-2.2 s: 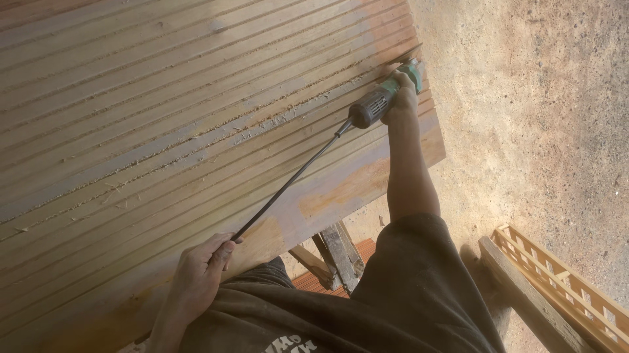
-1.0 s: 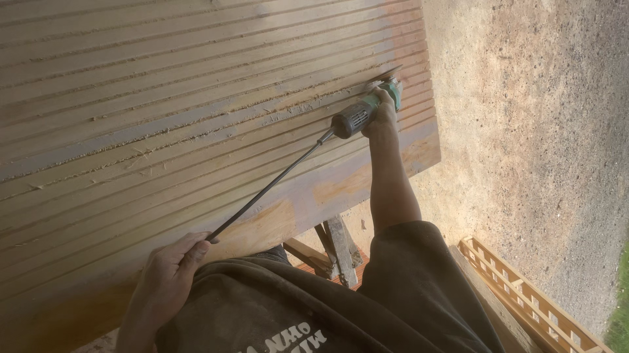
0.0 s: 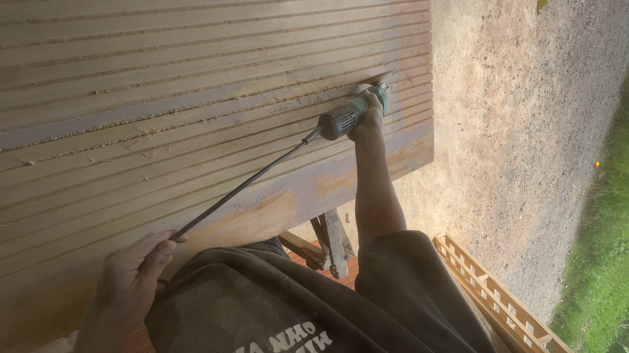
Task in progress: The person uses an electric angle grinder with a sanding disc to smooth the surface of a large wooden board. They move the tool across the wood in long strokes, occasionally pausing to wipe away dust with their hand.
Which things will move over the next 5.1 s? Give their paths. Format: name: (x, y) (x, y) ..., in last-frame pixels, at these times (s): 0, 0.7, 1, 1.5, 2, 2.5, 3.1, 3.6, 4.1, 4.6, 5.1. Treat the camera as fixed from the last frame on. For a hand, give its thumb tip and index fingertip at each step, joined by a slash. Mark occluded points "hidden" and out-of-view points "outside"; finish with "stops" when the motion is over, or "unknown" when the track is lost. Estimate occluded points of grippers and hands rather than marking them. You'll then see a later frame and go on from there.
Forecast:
green corded angle grinder: (354, 111) (349, 114) (345, 115) (339, 118) (331, 120) (325, 122) (309, 123) (303, 123) (298, 124) (285, 126) (289, 135)
left hand: (168, 243)/(176, 237) (156, 247)/(168, 238) (150, 250)/(162, 240) (147, 250)/(160, 243) (142, 255)/(155, 246) (130, 260)/(146, 253) (104, 272)/(119, 266) (92, 273)/(109, 265) (88, 274)/(107, 269) (80, 275)/(100, 270) (67, 267)/(90, 266)
right hand: (367, 89)/(359, 92) (361, 93)/(356, 97) (357, 94)/(353, 98) (352, 97)/(346, 100) (346, 99)/(341, 101) (340, 100)/(333, 102) (324, 101)/(319, 104) (318, 101)/(314, 105) (314, 102)/(309, 105) (299, 101)/(294, 105) (303, 111)/(291, 112)

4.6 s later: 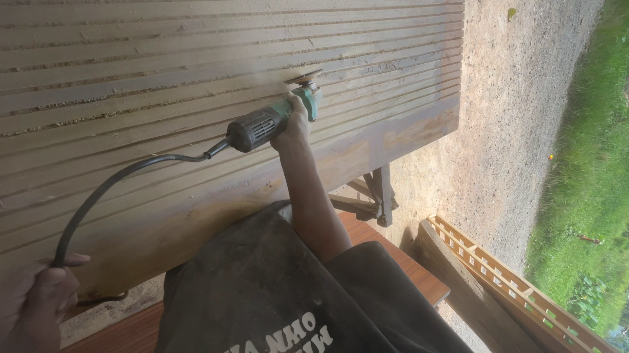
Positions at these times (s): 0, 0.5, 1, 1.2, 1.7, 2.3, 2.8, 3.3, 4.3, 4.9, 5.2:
green corded angle grinder: (275, 118) (280, 127) (390, 116) (389, 106) (381, 99) (356, 103) (333, 106) (312, 109) (290, 117) (274, 120) (262, 122)
left hand: (54, 268)/(76, 262) (39, 259)/(65, 258) (241, 233)/(238, 223) (257, 230)/(251, 221) (248, 228)/(244, 221) (182, 233)/(188, 228) (142, 244)/(149, 235) (113, 253)/(120, 245) (78, 274)/(91, 268) (48, 281)/(71, 270) (22, 282)/(46, 272)
right hand: (291, 93)/(285, 96) (294, 103)/(283, 104) (405, 100)/(393, 97) (404, 89)/(391, 89) (395, 82)/(387, 81) (371, 83)/(360, 87) (350, 86)/(338, 88) (327, 88)/(317, 91) (301, 91)/(294, 95) (285, 96)/(279, 101) (276, 99)/(270, 103)

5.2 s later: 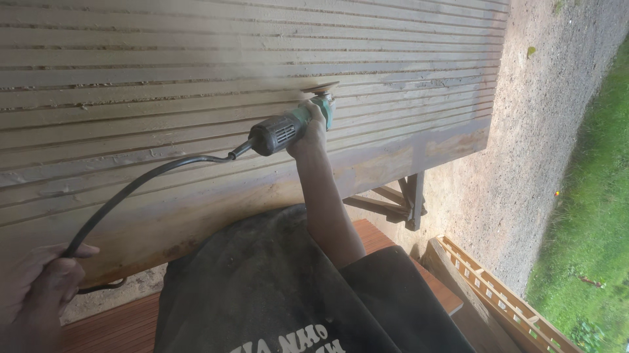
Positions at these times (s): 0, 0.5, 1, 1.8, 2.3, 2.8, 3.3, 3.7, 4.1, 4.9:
green corded angle grinder: (292, 123) (304, 141) (369, 130) (329, 129) (296, 127) (270, 118) (255, 119) (248, 119) (232, 122) (197, 145)
left hand: (63, 257)/(83, 249) (83, 256)/(103, 254) (203, 268)/(203, 266) (145, 282)/(154, 274) (51, 298)/(63, 291) (12, 303)/(33, 292) outside/(1, 303) outside outside outside
right hand: (308, 102)/(302, 106) (321, 120)/(306, 121) (386, 113)/(372, 111) (346, 110)/(337, 109) (312, 107)/(303, 110) (285, 94)/(278, 98) (271, 95)/(264, 99) (263, 95)/(255, 100) (248, 95)/(244, 99) (213, 119)/(205, 116)

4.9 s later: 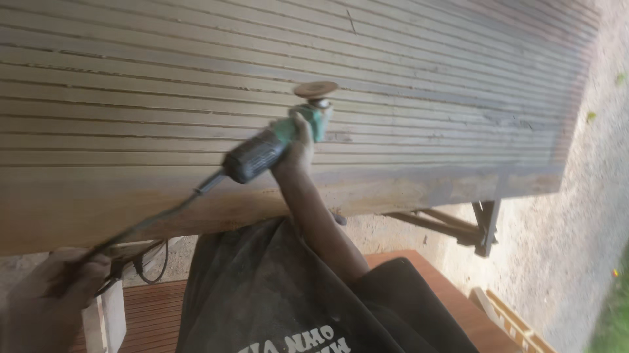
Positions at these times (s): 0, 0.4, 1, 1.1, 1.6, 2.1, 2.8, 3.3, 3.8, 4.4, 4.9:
green corded angle grinder: (280, 138) (310, 152) (268, 153) (263, 151) (275, 153) (276, 155) (265, 124) (265, 127) (270, 126) (283, 117) (295, 152)
left hand: (100, 266)/(105, 259) (225, 253)/(218, 247) (276, 216)/(254, 194) (274, 218)/(260, 196) (276, 223)/(276, 195) (284, 222)/(287, 194) (278, 201)/(274, 206) (282, 205)/(278, 211) (285, 206)/(280, 212) (279, 208)/(277, 214) (286, 220)/(273, 185)
right hand: (299, 117)/(290, 116) (325, 137)/(312, 129) (272, 137)/(265, 128) (274, 137)/(259, 126) (322, 127)/(275, 112) (290, 143)/(256, 122) (263, 153)/(265, 115) (263, 158)/(269, 118) (268, 155)/(278, 117) (277, 147)/(286, 108) (329, 149)/(283, 125)

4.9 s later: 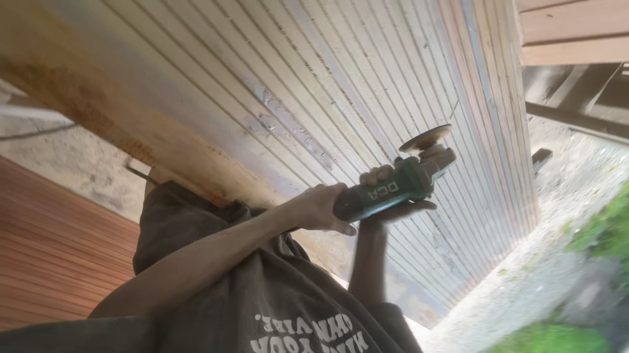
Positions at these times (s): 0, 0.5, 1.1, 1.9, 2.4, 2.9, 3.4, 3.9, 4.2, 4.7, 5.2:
green corded angle grinder: (394, 187) (382, 182) (374, 182) (374, 180) (377, 167) (364, 158) (351, 141) (323, 113) (284, 80) outside outside
left hand: (347, 232)/(343, 193) (343, 210)/(345, 185) (339, 194)/(342, 173) (341, 183)/(339, 166) (346, 175)/(342, 153) (332, 156)/(330, 137) (308, 132)/(309, 114) (270, 101)/(277, 81) (208, 65)/(216, 31) outside outside
right hand: (430, 207)/(398, 161) (399, 189)/(386, 176) (391, 183)/(379, 172) (392, 185)/(377, 172) (393, 175)/(381, 161) (385, 157)/(364, 144) (383, 153)/(357, 132) (358, 128)/(327, 109) (327, 98)/(294, 80) (254, 20)/(203, 3) outside

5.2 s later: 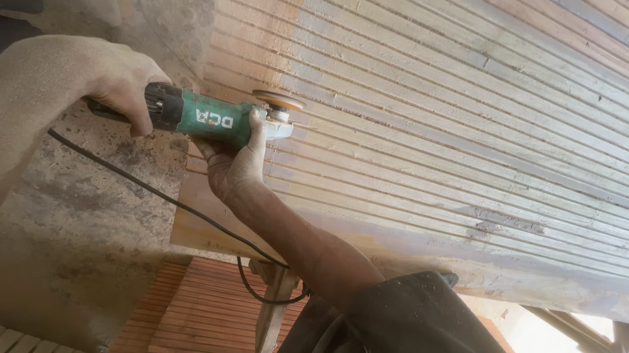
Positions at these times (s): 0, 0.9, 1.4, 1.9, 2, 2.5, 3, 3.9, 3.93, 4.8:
green corded angle grinder: (216, 118) (245, 161) (233, 152) (164, 144) (147, 141) (81, 157) (427, 201) (550, 318) (554, 318) (566, 312)
left hand: (127, 137)/(146, 108) (178, 203)/(180, 167) (151, 188)/(163, 157) (68, 180)/(85, 149) (45, 177)/(61, 147) (81, 210)/(73, 174) (378, 251)/(369, 216) (420, 165)/(412, 137) (425, 173)/(418, 144) (412, 200)/(415, 198)
right hand: (258, 112)/(230, 116) (285, 148)/(260, 140) (269, 145)/(244, 146) (204, 134)/(186, 142) (188, 129)/(170, 139) (123, 136)/(116, 125) (447, 187)/(429, 178) (574, 322)/(557, 302) (577, 323)/(558, 303) (592, 316)/(572, 295)

